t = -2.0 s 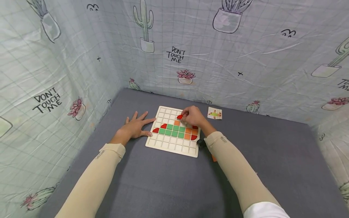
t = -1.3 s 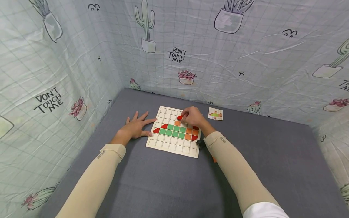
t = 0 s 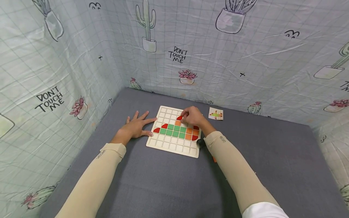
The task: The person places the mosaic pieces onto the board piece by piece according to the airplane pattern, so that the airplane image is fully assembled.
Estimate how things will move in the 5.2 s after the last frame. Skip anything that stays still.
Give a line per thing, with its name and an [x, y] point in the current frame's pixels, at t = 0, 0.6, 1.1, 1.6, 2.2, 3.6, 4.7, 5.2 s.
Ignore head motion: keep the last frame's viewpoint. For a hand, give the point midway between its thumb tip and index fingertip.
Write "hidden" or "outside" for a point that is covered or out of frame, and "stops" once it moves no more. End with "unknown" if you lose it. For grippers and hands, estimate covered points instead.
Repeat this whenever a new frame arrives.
orange square tile: [215, 160] [215, 160] [215, 160] [217, 159] [216, 159] [188, 147] [175, 140] [174, 140]
right hand: [180, 119] [184, 120] [196, 135] [215, 156] [217, 161] [188, 149] [175, 142] [177, 141]

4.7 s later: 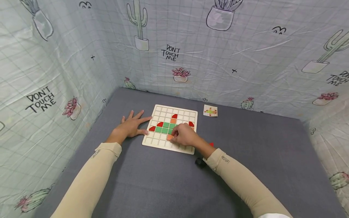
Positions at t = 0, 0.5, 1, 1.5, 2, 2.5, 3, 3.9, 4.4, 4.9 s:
red quarter-circle tile: [212, 145] [212, 145] [211, 145] [211, 144] [211, 144] [200, 140] [202, 140] [201, 144] [189, 144] [176, 144]
right hand: [170, 140] [173, 138] [197, 138] [211, 147] [209, 146] [202, 141] [201, 144] [200, 147] [189, 147] [176, 148]

